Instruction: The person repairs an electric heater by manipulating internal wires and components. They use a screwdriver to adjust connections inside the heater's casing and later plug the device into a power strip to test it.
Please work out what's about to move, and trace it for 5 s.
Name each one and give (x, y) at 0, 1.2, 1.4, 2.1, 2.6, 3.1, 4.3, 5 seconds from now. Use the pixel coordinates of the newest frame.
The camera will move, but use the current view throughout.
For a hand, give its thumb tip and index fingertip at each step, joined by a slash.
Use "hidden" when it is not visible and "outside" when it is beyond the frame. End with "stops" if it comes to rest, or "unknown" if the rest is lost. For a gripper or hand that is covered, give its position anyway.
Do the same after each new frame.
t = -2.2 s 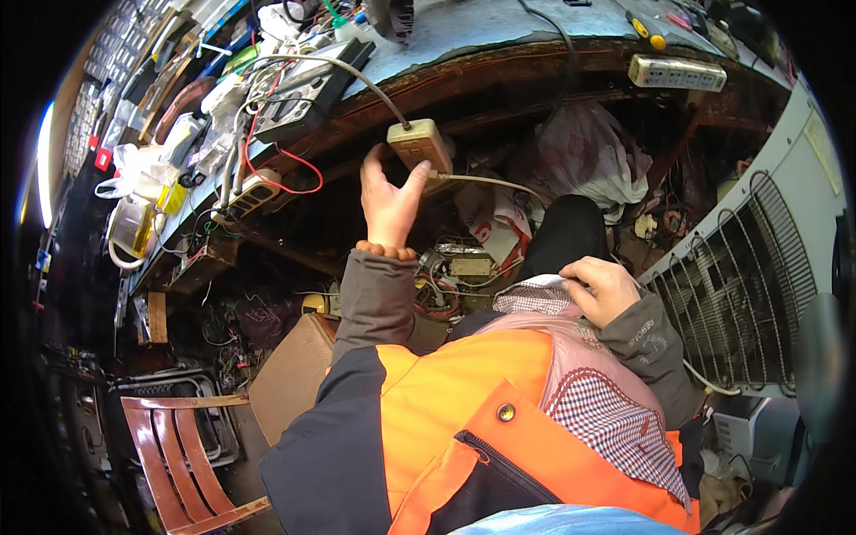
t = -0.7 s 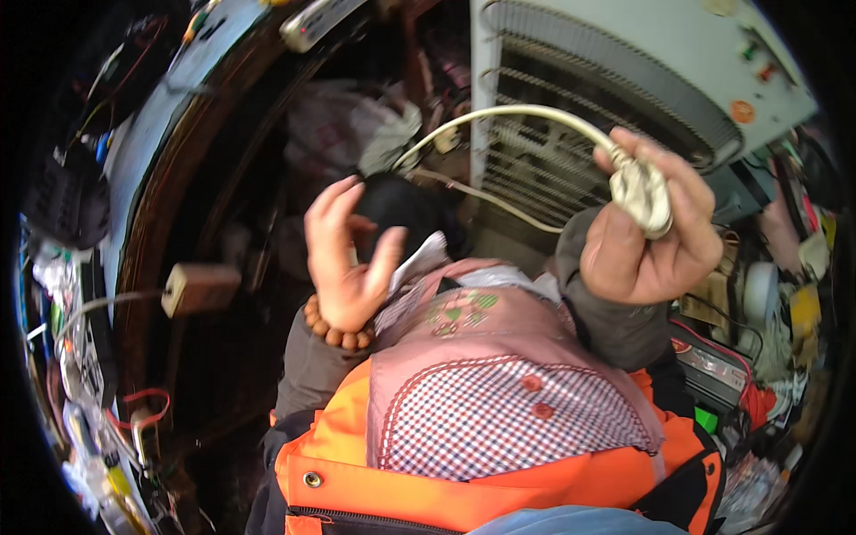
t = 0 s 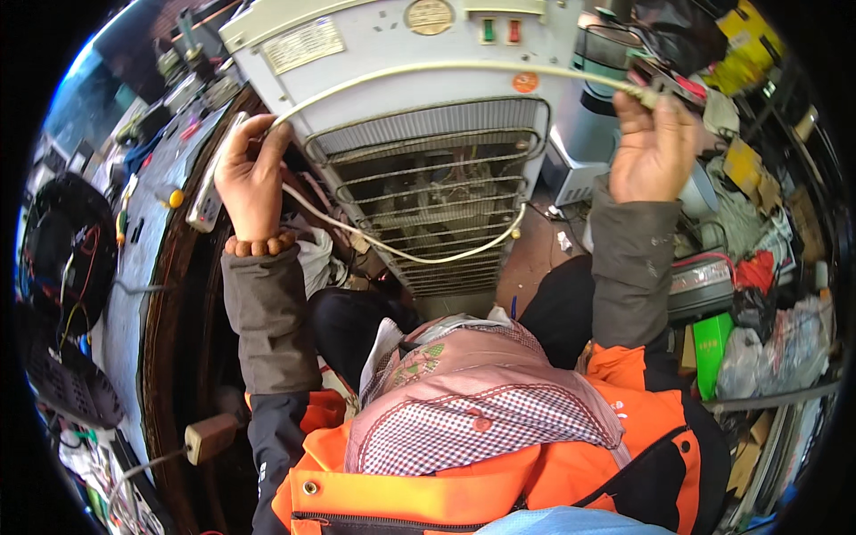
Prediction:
white power cord with plug: (428, 66) (435, 92) (443, 101) (440, 107) (366, 127) stops
left hand: (286, 129)/(277, 120) (310, 125)/(303, 123) (366, 135)/(364, 112) (396, 130)/(388, 113) (257, 219)/(251, 207) (295, 300)/(293, 301) (299, 290)/(298, 295) (303, 291)/(303, 296)
right hand: (666, 103)/(665, 97) (630, 170)/(612, 154) (565, 138)/(569, 107) (548, 101)/(558, 98) (585, 191)/(585, 189) (578, 237)/(581, 235) (573, 240)/(577, 237) (569, 242)/(576, 237)

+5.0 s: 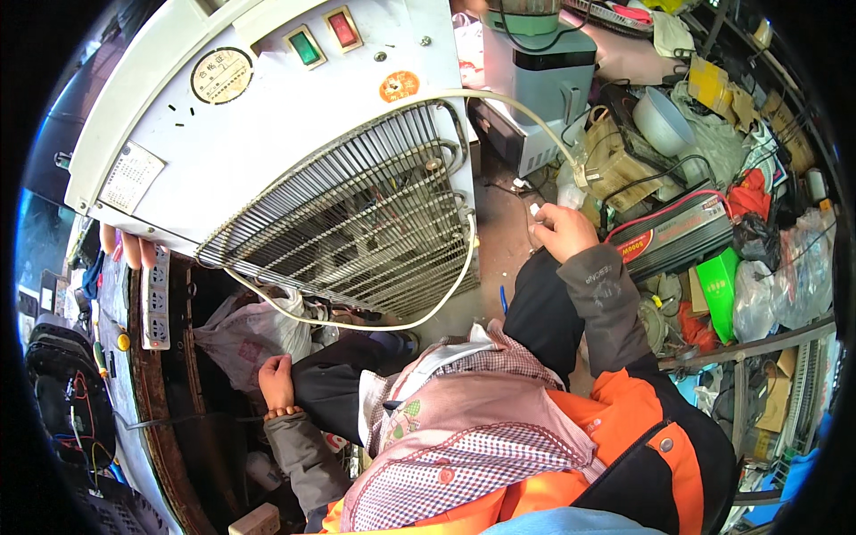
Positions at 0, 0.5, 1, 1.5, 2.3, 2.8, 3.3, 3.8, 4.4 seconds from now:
blue-handled cutting pliers: (504, 300) (504, 300) (504, 300) (504, 300) (504, 300) (526, 290) (617, 223) (343, 346) (125, 454)
left hand: (285, 356)/(287, 359) (283, 357)/(285, 359) (277, 357)/(280, 362) (269, 361)/(271, 361) (292, 357)/(289, 357) (295, 347)/(290, 347) (343, 327)/(331, 325) (367, 354)/(352, 344) (133, 442)/(109, 457)
right hand: (535, 229)/(542, 219) (530, 228)/(538, 221) (537, 225)/(542, 219) (539, 219)/(535, 218) (499, 309)/(500, 303) (494, 313)/(495, 310) (630, 203)/(629, 198) (390, 309)/(375, 279) (505, 211)/(495, 207)

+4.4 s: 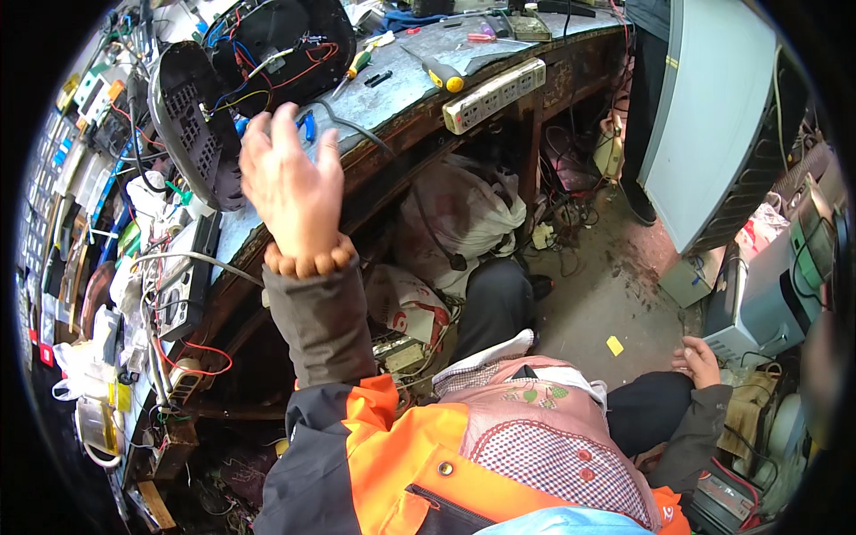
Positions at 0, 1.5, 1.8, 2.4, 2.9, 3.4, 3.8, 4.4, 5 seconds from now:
left hand: (328, 132)/(287, 109) (370, 315)/(426, 292) (365, 332)/(392, 339) (375, 301)/(383, 303) (326, 203)/(333, 173) (209, 93)/(206, 91) (270, 11)/(270, 4) (326, 38)/(319, 35) (317, 31)/(312, 30)
right hand: (687, 350)/(684, 340) (624, 321)/(624, 321) (622, 317)/(622, 312) (605, 301)/(611, 299) (352, 76)/(350, 69) (355, 78)/(367, 78) outside (339, 32)/(336, 25) (337, 33)/(337, 30)

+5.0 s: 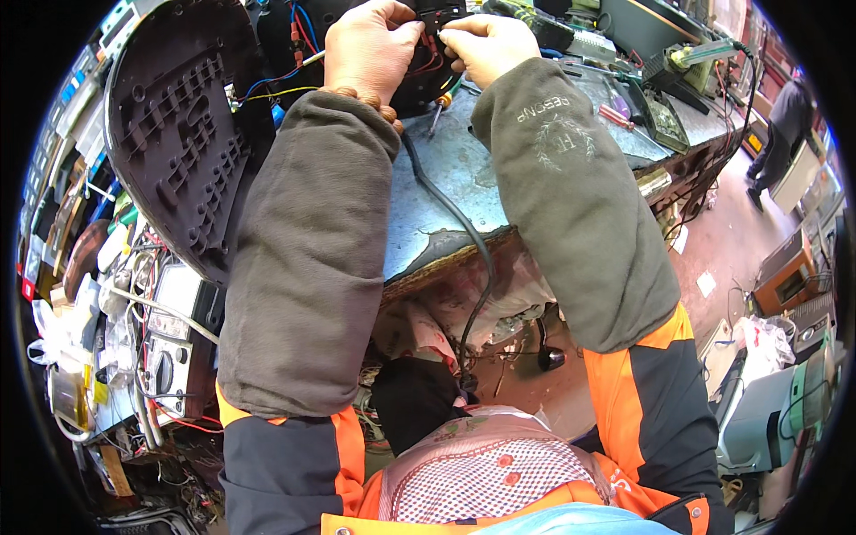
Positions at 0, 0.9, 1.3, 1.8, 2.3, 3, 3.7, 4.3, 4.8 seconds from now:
small black plastic cover: (483, 130) (483, 130) (483, 130) (483, 130) (483, 130) (483, 130) (487, 124) (499, 99) (486, 119)
opened black electric heater: (358, 47) (360, 21) (358, 21) (358, 20) (353, 22) (351, 47) (346, 50) (364, 40) (359, 37)
left hand: (419, 23)/(411, 19) (431, 28)/(421, 37) (426, 31)/(413, 45) stops
right hand: (443, 35)/(441, 30) (440, 35)/(446, 31) (440, 34)/(446, 27) (445, 24)/(450, 21) (452, 34)/(456, 34) (468, 71)/(464, 70) (507, 123)/(511, 113) (503, 110)/(502, 78) (492, 134)/(478, 103)

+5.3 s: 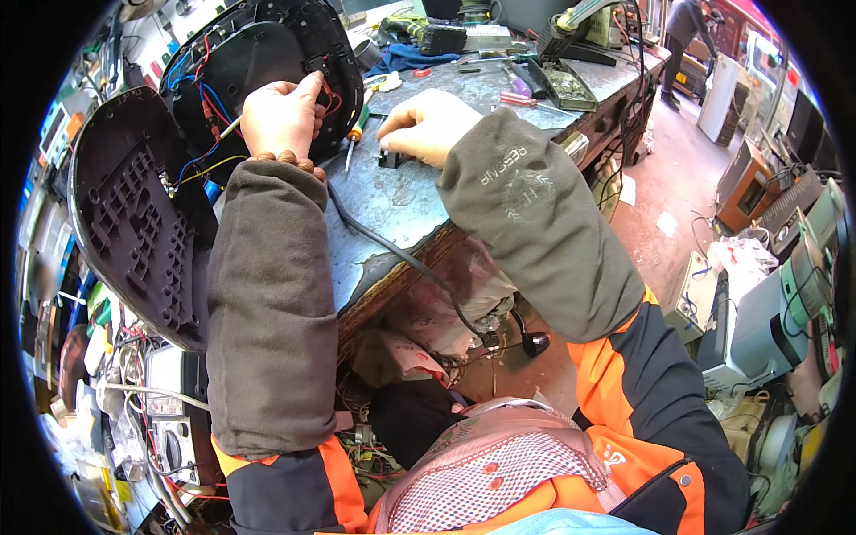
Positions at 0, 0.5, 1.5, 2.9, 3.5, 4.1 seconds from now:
small black plastic cover: (391, 155) (398, 153) (396, 165) (394, 154) (408, 135) (409, 149)
opened black electric heater: (265, 74) (267, 79) (261, 79) (271, 92) (271, 97) (275, 100)
right hand: (389, 145)/(383, 136) (393, 134)/(388, 134) (384, 142)/(381, 135) (407, 157)/(388, 130) (408, 125)/(398, 125) (410, 141)/(400, 139)

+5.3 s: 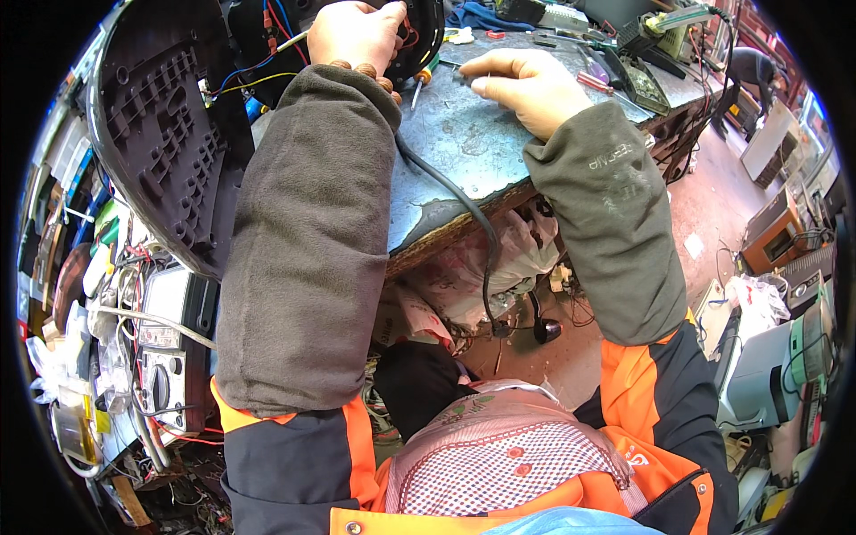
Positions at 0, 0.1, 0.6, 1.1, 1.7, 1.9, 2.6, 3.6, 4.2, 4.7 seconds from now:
small black plastic cover: (473, 80) (482, 70) (475, 70) (396, 26) (400, 19) (399, 21) (412, 20) (420, 20) (414, 25) (414, 23)
opened black electric heater: (332, 21) (335, 19) (342, 1) outside stops
left hand: (404, 6)/(386, 20) (404, 6)/(387, 20) (407, 8)/(396, 26) (397, 7)/(392, 23) outside/(391, 13) outside/(390, 15) outside/(397, 15) (409, 6)/(407, 7) stops
right hand: (477, 84)/(466, 53) (479, 77)/(468, 51) (478, 65)/(467, 51) (399, 21)/(391, 7) (392, 43)/(400, 20) (397, 41)/(401, 18) (413, 30)/(415, 14) (415, 28)/(426, 8) (414, 23)/(416, 32) (411, 26)/(414, 25)

